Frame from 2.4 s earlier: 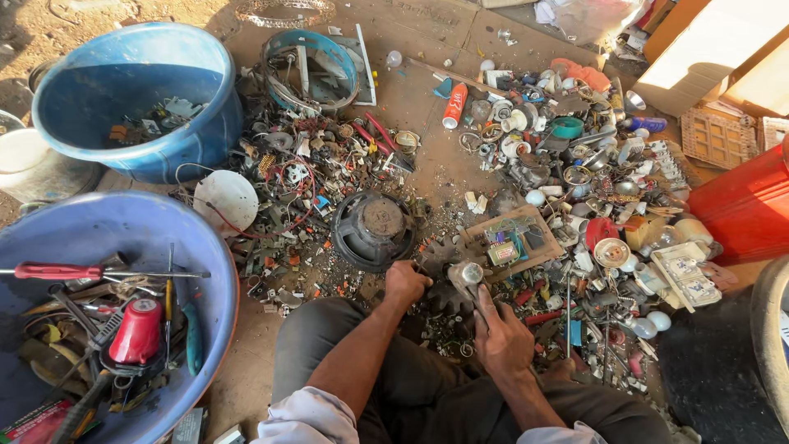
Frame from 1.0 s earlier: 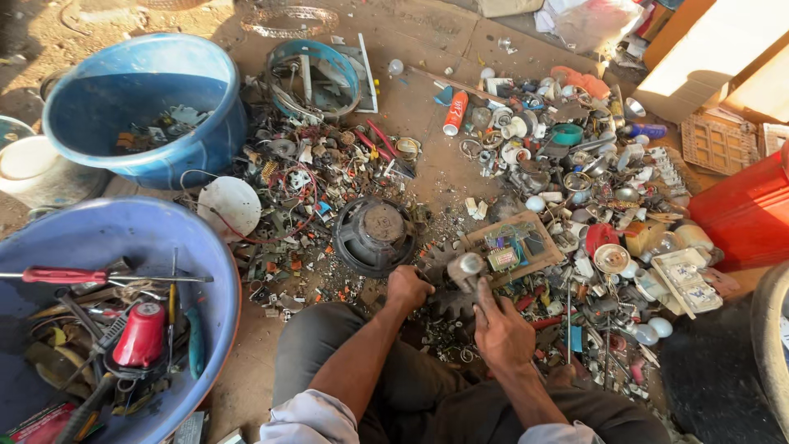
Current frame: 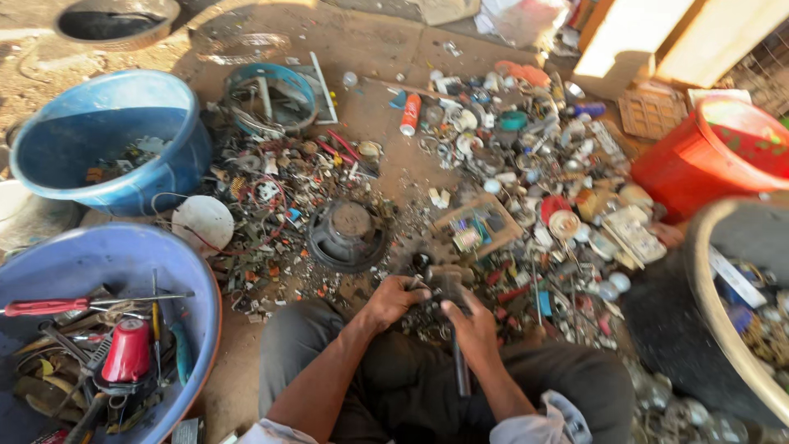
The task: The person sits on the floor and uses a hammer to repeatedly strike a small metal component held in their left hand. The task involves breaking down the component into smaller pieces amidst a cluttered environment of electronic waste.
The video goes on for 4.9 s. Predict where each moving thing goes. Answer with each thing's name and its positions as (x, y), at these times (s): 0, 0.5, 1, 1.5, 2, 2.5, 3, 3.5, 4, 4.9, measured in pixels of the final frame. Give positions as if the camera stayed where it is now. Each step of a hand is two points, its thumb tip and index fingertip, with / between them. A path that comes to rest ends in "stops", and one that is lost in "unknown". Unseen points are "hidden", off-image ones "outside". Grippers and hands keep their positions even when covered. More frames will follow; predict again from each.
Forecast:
metal hammer: (455, 318) (456, 318) (456, 318) (456, 318) (456, 318) (456, 318) (451, 307) (437, 276) (449, 273) (455, 308)
small black socket component with metal insert: hidden hidden hidden (367, 195) (340, 197) (394, 266) (396, 271) (394, 273) (394, 272) (446, 309)
left hand: (427, 292)/(425, 294) (403, 266)/(400, 262) (412, 283)/(404, 272) (369, 201)/(360, 196) (354, 197)/(351, 202) (395, 271)/(390, 267) (397, 279)/(390, 276) (396, 279)/(389, 276) (397, 276)/(390, 273) (435, 306)/(434, 303)
right hand: (445, 307)/(450, 289) (652, 411)/(659, 403) unknown

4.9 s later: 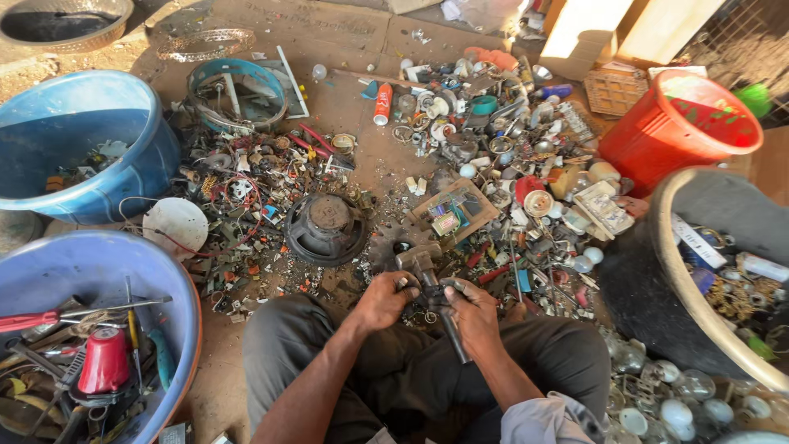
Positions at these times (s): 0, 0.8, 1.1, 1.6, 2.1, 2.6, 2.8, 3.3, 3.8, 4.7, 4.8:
left hand: (417, 293)/(416, 290) (414, 283)/(417, 286) (417, 288)/(417, 292) (425, 290)/(422, 288) (421, 287)/(421, 286) (424, 288)/(425, 287) (426, 288)/(430, 293) (430, 287)/(434, 283) (422, 294)/(425, 291) (420, 311)/(424, 300) (419, 312)/(425, 301)
right hand: (447, 290)/(441, 282) (448, 286)/(446, 278) (428, 301)/(430, 282) (429, 302)/(434, 291) (430, 304)/(430, 303) (428, 307)/(430, 306) (433, 305)/(434, 304) (436, 294)/(431, 294) (431, 288)/(432, 282) (440, 304)/(448, 299) (442, 307)/(449, 299)

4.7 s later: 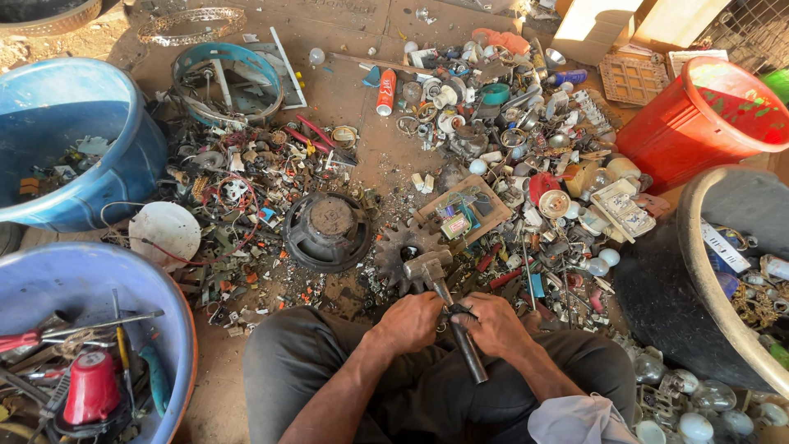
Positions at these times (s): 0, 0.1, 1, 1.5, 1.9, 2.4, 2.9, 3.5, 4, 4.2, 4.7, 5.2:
small black socket component with metal insert: (450, 312) (451, 315) (441, 289) (437, 288) (441, 288) (440, 292) (434, 290) (420, 286) (396, 278) (381, 261) (382, 264) (435, 296)
left hand: (431, 324)/(436, 313) (430, 326)/(436, 313) (438, 288)/(438, 286) (431, 285)/(432, 283) (438, 291)/(439, 289) (442, 294)/(443, 286) (435, 283)/(436, 285) (401, 267)/(405, 276) (393, 261)/(396, 269) (375, 249)/(381, 260) (399, 257)/(404, 267) (429, 282)/(432, 281)
right hand: (453, 319)/(461, 312) (455, 321)/(462, 312) (448, 292)/(446, 283) (445, 291)/(450, 286) (447, 293)/(444, 284) (444, 301)/(441, 301) (441, 300)/(444, 302) (444, 302)/(443, 295) (502, 269)/(495, 274) (550, 260)/(545, 268) (474, 299)/(483, 290) (428, 308)/(436, 297)

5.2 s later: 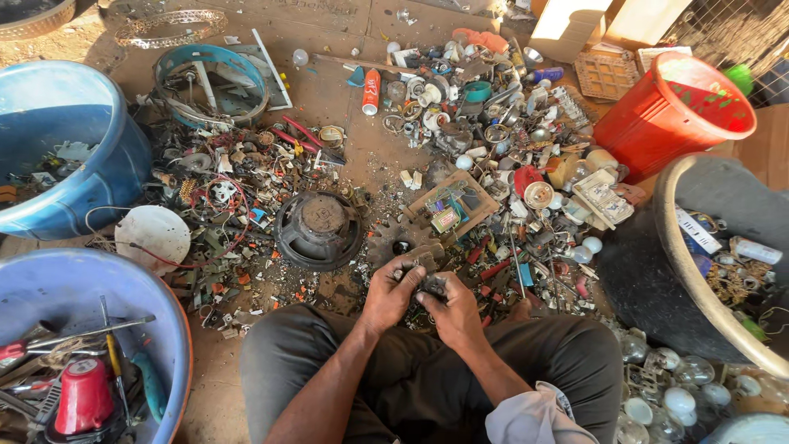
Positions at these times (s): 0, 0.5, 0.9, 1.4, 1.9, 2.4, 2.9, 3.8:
small black socket component with metal insert: (425, 282) (430, 283) (432, 284) (435, 281) (441, 293) (443, 299) (440, 286) (425, 272)
left hand: (419, 270)/(422, 268) (420, 269)/(425, 275) (417, 268)/(422, 269) (429, 278)/(432, 280) (438, 296)/(438, 304) (439, 310)/(437, 315) (434, 292)/(435, 287) (419, 274)/(420, 273)
right hand: (419, 295)/(427, 283) (424, 293)/(433, 282) (430, 288)/(430, 285) (434, 284)/(436, 277) (445, 298)/(454, 293) (449, 311)/(459, 299) (449, 292)/(449, 276) (432, 271)/(434, 261)

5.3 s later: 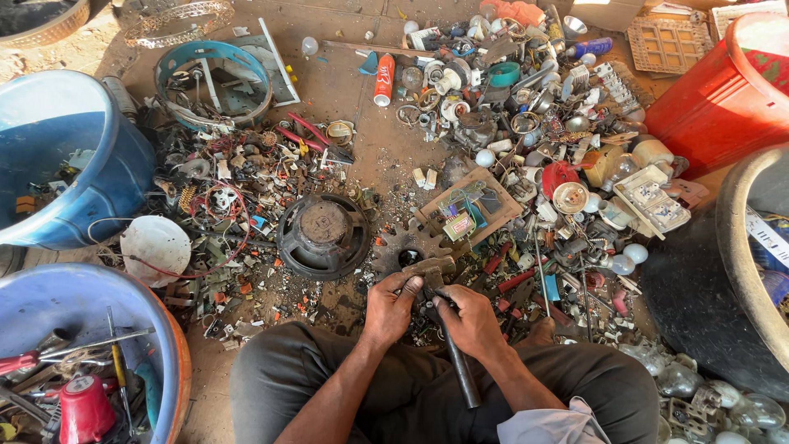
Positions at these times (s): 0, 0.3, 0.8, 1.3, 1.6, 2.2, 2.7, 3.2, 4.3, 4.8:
metal hammer: (446, 322) (446, 322) (452, 316) (410, 277) (414, 283) (411, 280) (419, 281) (425, 278) (420, 282) (411, 288)
small black socket component with metal insert: (425, 290) (406, 281) (378, 273) (381, 273) (380, 271) (379, 276) (382, 279) (388, 286) (381, 286) (378, 282)
left hand: (419, 279)/(421, 271) (404, 270)/(399, 275) (375, 264)/(372, 271) (379, 265)/(373, 274) (379, 268)/(372, 275) (376, 268)/(370, 283) (381, 269)/(374, 277) (390, 285)/(384, 283) (385, 288)/(380, 287) (384, 284)/(377, 286)
right hand: (437, 301)/(437, 292) (444, 290)/(454, 268) (444, 313)/(450, 308) (419, 308)/(425, 273) (420, 310)/(427, 274) (421, 310)/(427, 280) (421, 310)/(431, 280) (426, 311)/(438, 282) (428, 314)/(435, 283) (424, 318)/(428, 286)

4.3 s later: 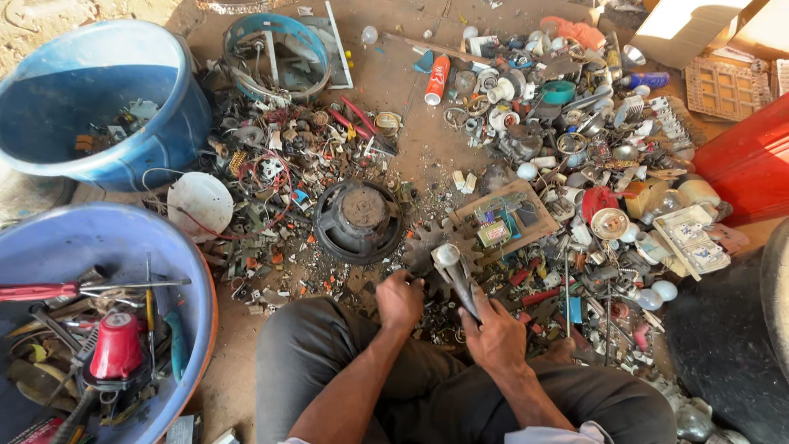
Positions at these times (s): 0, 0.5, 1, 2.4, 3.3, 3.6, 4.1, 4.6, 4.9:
metal hammer: (460, 281) (450, 286) (450, 288) (479, 357) stops
left hand: (419, 282)/(413, 280) (418, 279)/(410, 279) (418, 277)/(409, 279) (458, 350)/(455, 340) (462, 333)/(462, 329) (461, 332)/(459, 327) (461, 327)/(459, 318) stops
right hand: (462, 314)/(473, 285) (457, 317)/(467, 287) (460, 316)/(468, 282) (476, 357)/(481, 337) (469, 375)/(473, 386) (483, 353)/(485, 361) (481, 348)/(483, 350) (481, 346)/(480, 346) (487, 344)/(486, 339)

